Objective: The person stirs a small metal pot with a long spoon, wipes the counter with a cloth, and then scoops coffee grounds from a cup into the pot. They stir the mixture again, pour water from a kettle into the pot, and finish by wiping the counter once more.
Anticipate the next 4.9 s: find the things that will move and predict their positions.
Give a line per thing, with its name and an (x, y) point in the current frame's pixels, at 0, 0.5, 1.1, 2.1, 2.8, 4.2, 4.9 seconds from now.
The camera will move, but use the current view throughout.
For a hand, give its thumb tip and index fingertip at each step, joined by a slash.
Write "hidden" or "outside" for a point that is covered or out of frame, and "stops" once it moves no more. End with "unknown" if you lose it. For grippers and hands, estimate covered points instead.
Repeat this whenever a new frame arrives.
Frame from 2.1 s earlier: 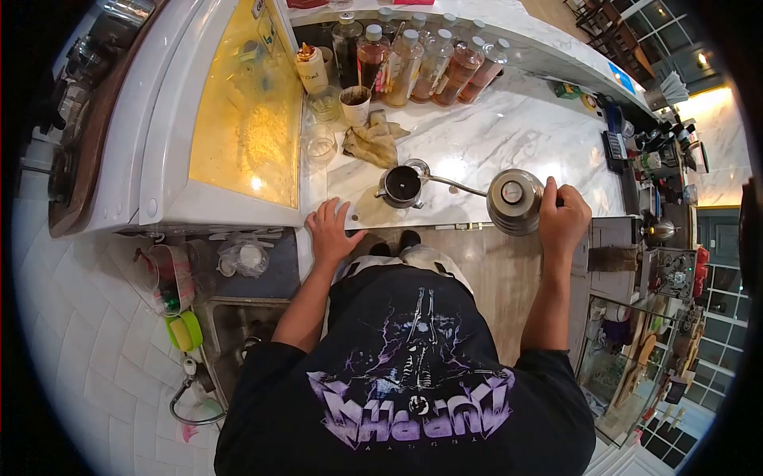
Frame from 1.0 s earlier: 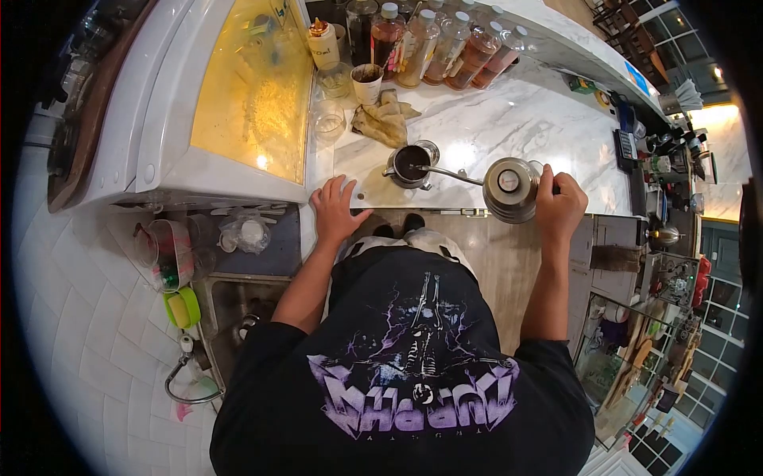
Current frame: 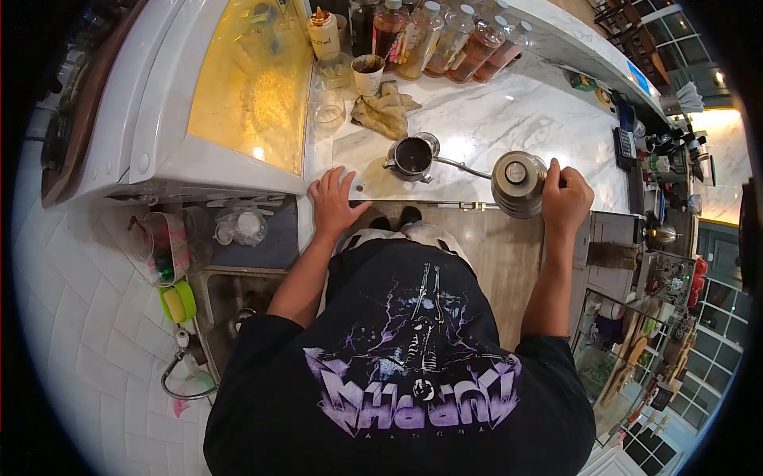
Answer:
steel gooseneck kettle: (520, 183) (513, 185) (513, 184) (506, 193) (491, 148) (472, 119) (473, 119)
left hand: (368, 204)/(353, 173) (368, 204)/(352, 174) (368, 203)/(352, 174) (368, 203)/(353, 173) (370, 204)/(355, 173) (386, 163)/(384, 170) (386, 160)/(386, 170)
right hand: (554, 160)/(558, 183) (548, 160)/(552, 181) (548, 162)/(551, 182) (558, 181)/(556, 206) (543, 148)/(532, 170) (510, 112)/(507, 133) (448, 177)/(452, 172)

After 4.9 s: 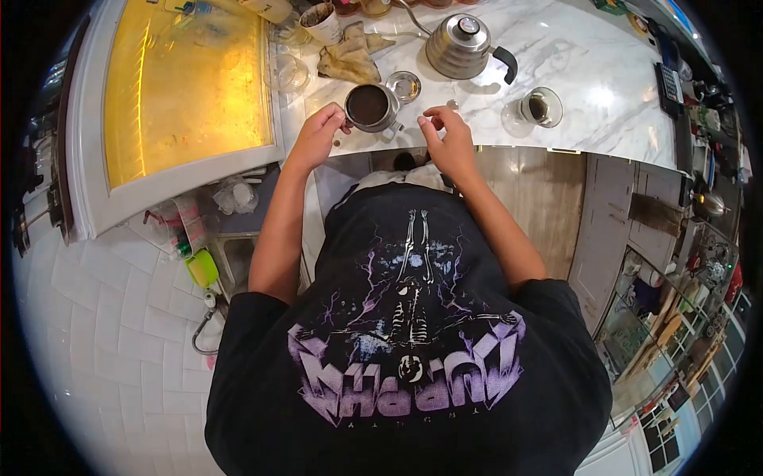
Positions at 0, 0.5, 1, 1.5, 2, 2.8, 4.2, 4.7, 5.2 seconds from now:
left hand: (343, 115)/(346, 125) (343, 112)/(348, 121) (343, 114)/(348, 123) (340, 113)/(345, 123) (333, 111)/(338, 118) (330, 110)/(336, 119) (343, 114)/(349, 119) (334, 120)/(335, 114) (352, 122)/(355, 110)
right hand: (419, 122)/(426, 116) (426, 133)/(431, 129) (429, 142)/(436, 136) (431, 144)/(437, 138) (435, 144)/(442, 138) (431, 149)/(439, 142) (427, 142)/(434, 137) (402, 129)/(411, 120) (396, 123)/(400, 135)

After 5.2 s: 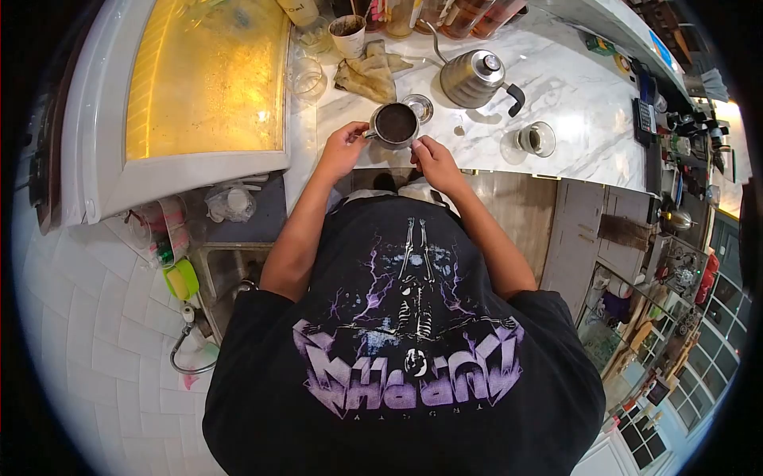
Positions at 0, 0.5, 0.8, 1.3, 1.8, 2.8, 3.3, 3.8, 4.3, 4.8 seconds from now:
small metal coffee filter pot with glass mug: (395, 125) (407, 135) (444, 148) (560, 161) (611, 143) (573, 143) stops
round metal lid: (418, 108) (418, 108) (418, 108) (418, 108) (418, 108) (418, 108) (418, 108) (418, 108) (416, 110) (422, 143)
left hand: (367, 137)/(370, 126) (373, 141)/(375, 132) (395, 154)/(396, 145) (480, 158)/(479, 147) (544, 143)/(542, 134) (520, 147)/(517, 139) (487, 152)/(484, 145) (393, 152)/(392, 145) (375, 159)/(376, 152) (380, 163)/(381, 156)
right hand: (413, 143)/(413, 155) (428, 155)/(425, 165) (463, 172)/(457, 183) (568, 186)/(559, 199) (608, 166)/(599, 173) (570, 161)/(562, 168) (571, 172)/(567, 172) (449, 157)/(453, 149) (417, 140)/(422, 137) (426, 177)/(429, 165)

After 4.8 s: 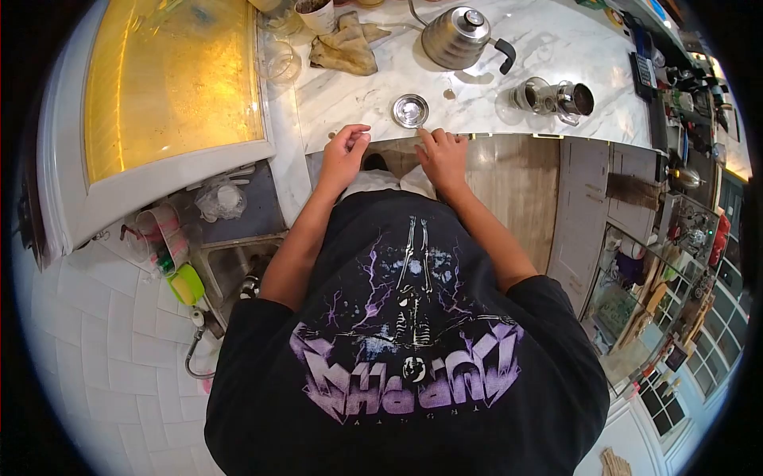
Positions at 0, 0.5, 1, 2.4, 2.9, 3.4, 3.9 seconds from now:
round metal lid: (410, 111) (416, 124) (511, 121) (579, 98) stops
left hand: (367, 137)/(368, 130) (377, 140)/(379, 132) (414, 127)/(413, 120) (526, 122)/(522, 113) (472, 111)/(467, 104) (348, 67)/(340, 59) (335, 95)/(331, 83)
right hand: (419, 147)/(421, 133) (439, 144)/(436, 138) (525, 147)/(530, 143) (583, 116)/(583, 121) (582, 133)/(576, 139) (423, 65)/(424, 68) (304, 17)/outside

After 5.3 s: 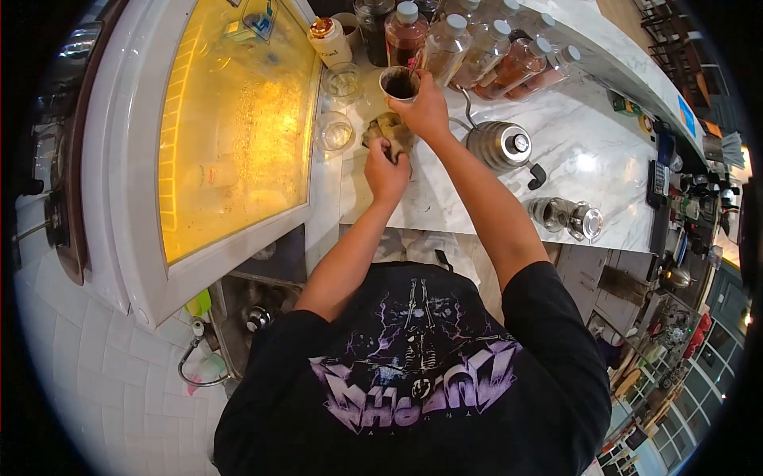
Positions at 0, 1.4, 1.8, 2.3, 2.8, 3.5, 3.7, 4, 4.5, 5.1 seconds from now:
stained yellowish cloth: (386, 132) (404, 160) (400, 162) (416, 152) (417, 183) (443, 177) (454, 187) (467, 200) (461, 194) (445, 191)
left hand: (401, 153)/(387, 145) (405, 160)/(402, 152) (403, 159)/(398, 159) (440, 164)/(436, 152) (447, 201)/(439, 196) (474, 185)/(469, 180) (485, 201)/(479, 196) (483, 222)/(484, 215) (368, 239)/(360, 226) (335, 255)/(323, 244)
right hand: (388, 100)/(421, 71) (442, 185)/(449, 177) (452, 195)/(459, 186) (485, 218)/(490, 212) (497, 225)/(500, 219) (512, 244)/(514, 238) (511, 239)/(514, 232) (511, 235)/(514, 228) (441, 216)/(449, 191) (441, 205)/(447, 185)

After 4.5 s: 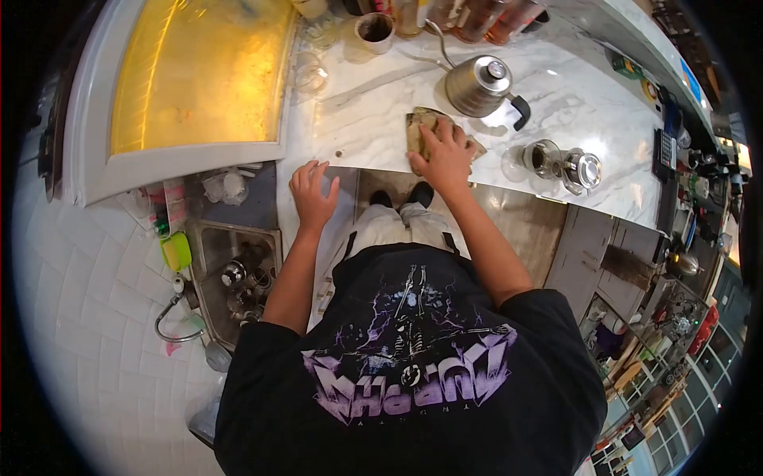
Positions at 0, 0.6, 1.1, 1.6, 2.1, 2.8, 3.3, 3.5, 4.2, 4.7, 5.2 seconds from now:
stained yellowish cloth: (439, 134) (413, 127) (326, 149) (332, 119) (288, 203) (298, 179) (416, 154) (429, 149) (479, 164) (481, 159) (490, 151)
left hand: (337, 179)/(328, 165) (303, 197)/(291, 183) (280, 196)/(268, 184) (268, 203)/(260, 191) (254, 216)/(246, 206) (265, 218)/(261, 211) (286, 211)/(282, 203) (300, 211)/(297, 203) (340, 180)/(339, 169) (377, 135)/(373, 114) (377, 135)/(373, 114)
right hand: (415, 155)/(423, 128) (412, 138)/(418, 118) (327, 168)/(315, 156) (330, 135)/(324, 122) (303, 222)/(288, 214) (304, 187)/(297, 182) (418, 157)/(417, 140) (431, 153)/(436, 132) (483, 170)/(492, 153) (476, 172)/(480, 154) (481, 158)/(494, 144)

